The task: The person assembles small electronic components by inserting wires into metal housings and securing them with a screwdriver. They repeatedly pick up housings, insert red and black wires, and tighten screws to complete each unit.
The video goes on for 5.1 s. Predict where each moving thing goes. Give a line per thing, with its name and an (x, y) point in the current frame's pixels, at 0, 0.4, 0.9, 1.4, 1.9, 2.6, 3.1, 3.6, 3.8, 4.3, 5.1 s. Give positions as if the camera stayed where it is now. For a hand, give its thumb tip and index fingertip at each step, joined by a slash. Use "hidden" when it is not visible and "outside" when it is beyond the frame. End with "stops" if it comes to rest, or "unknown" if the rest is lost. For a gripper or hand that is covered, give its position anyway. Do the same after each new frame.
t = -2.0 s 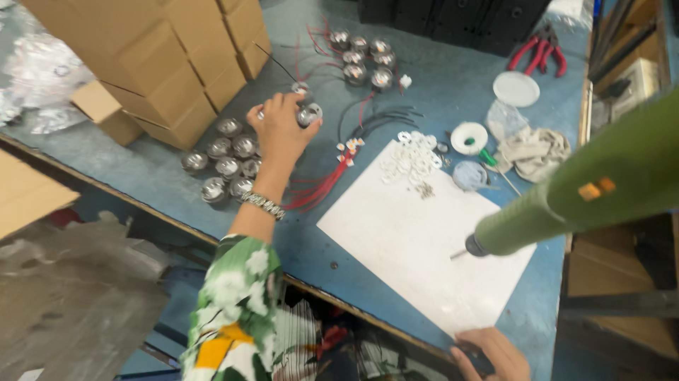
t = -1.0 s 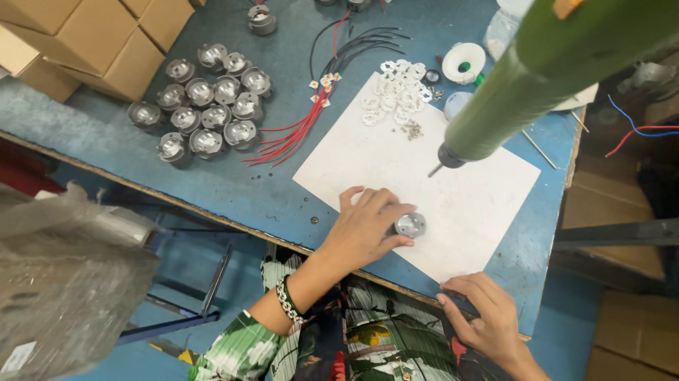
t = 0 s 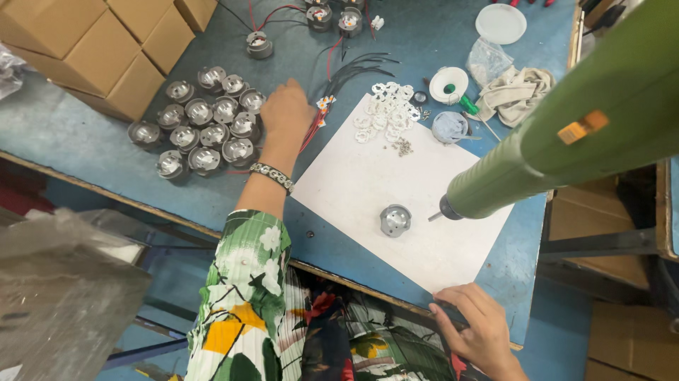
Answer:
LED chip with red and black wires: hidden (251, 74) (358, 282) (390, 285) (389, 283) (382, 282) (381, 290) (388, 306) (394, 303) (389, 300) (400, 329)
white plastic holder ring: hidden hidden hidden hidden (356, 142) (374, 286) (381, 289) (388, 306) (394, 303) (389, 299) (400, 329)
left hand: (309, 109)/(295, 96) (251, 80)/(251, 69) (357, 286)/(349, 279) (363, 233)/(360, 226) (361, 147)/(351, 136) (375, 289)/(368, 283) (377, 290)/(368, 283) (381, 308)/(375, 297) (380, 309)/(377, 300) (382, 308)/(373, 302) (390, 330)/(382, 325)
right hand: (434, 307)/(440, 297) (440, 307)/(445, 296) (430, 319)/(435, 315) (402, 291)/(397, 281) (399, 288)/(396, 279) (393, 287)/(393, 277) (398, 295)/(391, 287) (401, 309)/(400, 300) (406, 306)/(405, 301) (400, 302)/(402, 298) (413, 316)/(415, 320)

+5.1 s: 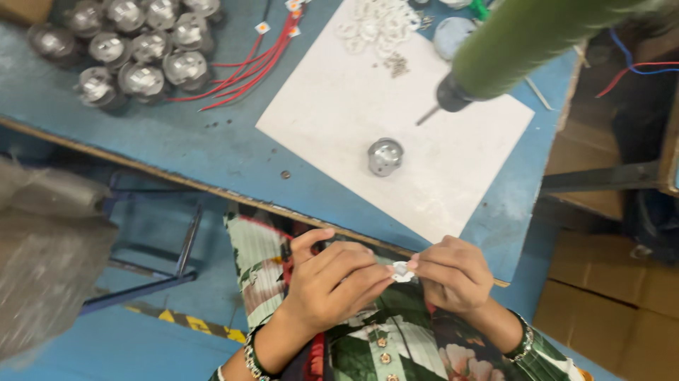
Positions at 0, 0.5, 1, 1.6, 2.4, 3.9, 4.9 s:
LED chip with red and black wires: (401, 272) (392, 259) (387, 209) (386, 209) (385, 213) (384, 213) (391, 234)
white plastic holder ring: (401, 272) (392, 259) (387, 209) (386, 209) (385, 213) (384, 213) (391, 235)
left hand: (391, 274)/(384, 270) (379, 257)/(376, 260) (379, 208)/(378, 203) (377, 210)/(378, 203) (375, 213)/(376, 206) (375, 215)/(375, 207) (381, 231)/(376, 231)
right hand: (413, 256)/(417, 262) (439, 215)/(460, 193) (503, 57)/(516, 35) (471, 60)/(479, 43) (482, 50)/(486, 43) (487, 56)/(485, 53) (438, 230)/(436, 225)

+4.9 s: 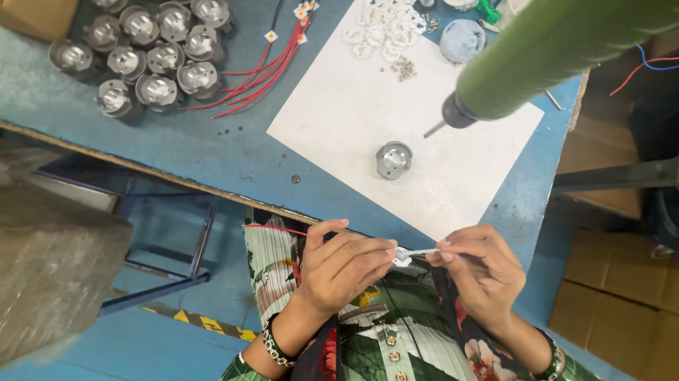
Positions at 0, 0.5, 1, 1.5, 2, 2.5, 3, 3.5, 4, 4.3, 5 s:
LED chip with red and black wires: (401, 257) (399, 259) (402, 262) (404, 264) (402, 267) (402, 266) (400, 267) (400, 270) (400, 272) (400, 272) (388, 266)
white plastic holder ring: (401, 258) (399, 260) (402, 262) (404, 265) (402, 268) (402, 267) (400, 268) (400, 270) (400, 273) (400, 273) (388, 266)
thin paste applicator stick: (423, 252) (419, 256) (420, 261) (423, 262) (423, 262) (428, 262) (427, 264) (424, 264) (420, 273) (424, 272) (482, 232)
left hand: (390, 255)/(386, 255) (390, 257)/(382, 260) (393, 260)/(383, 265) (393, 260)/(386, 264) (386, 267)/(385, 267) (385, 268)/(387, 268) (380, 272)/(384, 270) (384, 271)/(381, 274) (387, 272)/(380, 277) (384, 276)/(383, 275) (379, 266)/(370, 266)
right hand: (448, 250)/(445, 244) (445, 251)/(443, 246) (454, 254)/(446, 255) (457, 257)/(447, 256) (463, 258)/(450, 256) (471, 252)/(457, 251) (462, 253)/(459, 247) (461, 254)/(455, 252) (455, 266)/(450, 264) (469, 265)/(458, 262) (514, 223)/(511, 220)

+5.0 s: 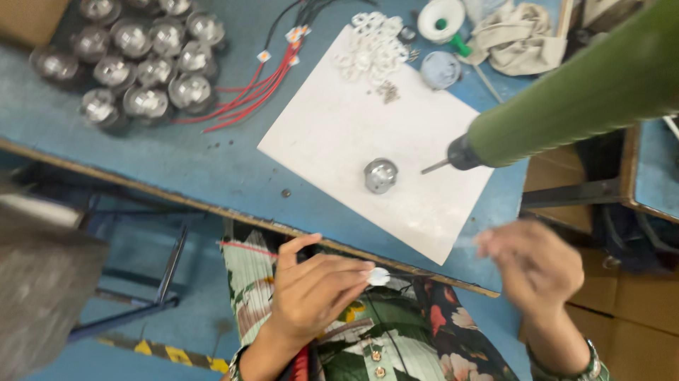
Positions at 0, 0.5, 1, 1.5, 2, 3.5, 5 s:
LED chip with red and black wires: (378, 276) (376, 276) (373, 267) (388, 246) (382, 230) (389, 176) (389, 173)
white plastic holder ring: (378, 276) (376, 276) (373, 267) (388, 246) (382, 230) (389, 176) hidden
thin paste applicator stick: (467, 242) (464, 181) (461, 128) (459, 82) stops
left hand: (368, 277)/(360, 277) (364, 276)/(356, 280) (362, 266)/(356, 269) (377, 250)/(375, 246) (372, 233)/(370, 230) (382, 176)/(381, 166) (384, 172)/(381, 168)
right hand: (494, 234)/(492, 232) (471, 78)/(477, 69) (481, 140)/(485, 135) (399, 252)/(404, 240) (394, 235)/(393, 232) (399, 176)/(402, 173) (398, 177)/(405, 174)

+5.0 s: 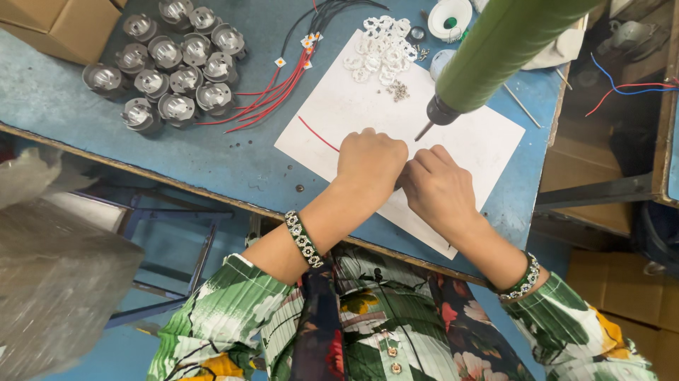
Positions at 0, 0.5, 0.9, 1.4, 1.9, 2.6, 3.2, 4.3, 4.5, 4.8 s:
left hand: (390, 174)/(387, 170) (391, 166)/(392, 164) (392, 169)/(392, 166) (394, 165)/(396, 165) (394, 165)/(398, 164) (391, 170)/(396, 167) (391, 175)/(393, 172) (391, 177)/(392, 173) (396, 173)/(393, 172) (400, 166)/(411, 156)
right hand: (404, 178)/(410, 175) (406, 181)/(406, 171) (408, 181)/(406, 173) (409, 183)/(409, 174) (409, 184)/(403, 181) (411, 192)/(413, 163) (393, 199)/(397, 161) (396, 202)/(408, 158) (398, 208)/(410, 160) (398, 207)/(416, 162)

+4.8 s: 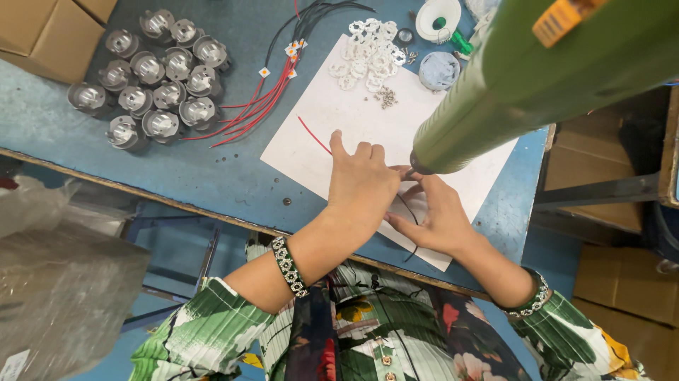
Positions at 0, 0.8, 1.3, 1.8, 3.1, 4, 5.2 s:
left hand: (389, 177)/(400, 166) (379, 186)/(377, 188) (370, 191)/(371, 191) stops
right hand: (387, 219)/(404, 173) (453, 270)/(454, 266) (472, 306)/(469, 303) (392, 216)/(405, 182) (397, 105)/(389, 95) (426, 145)/(426, 134) (436, 151)/(432, 146)

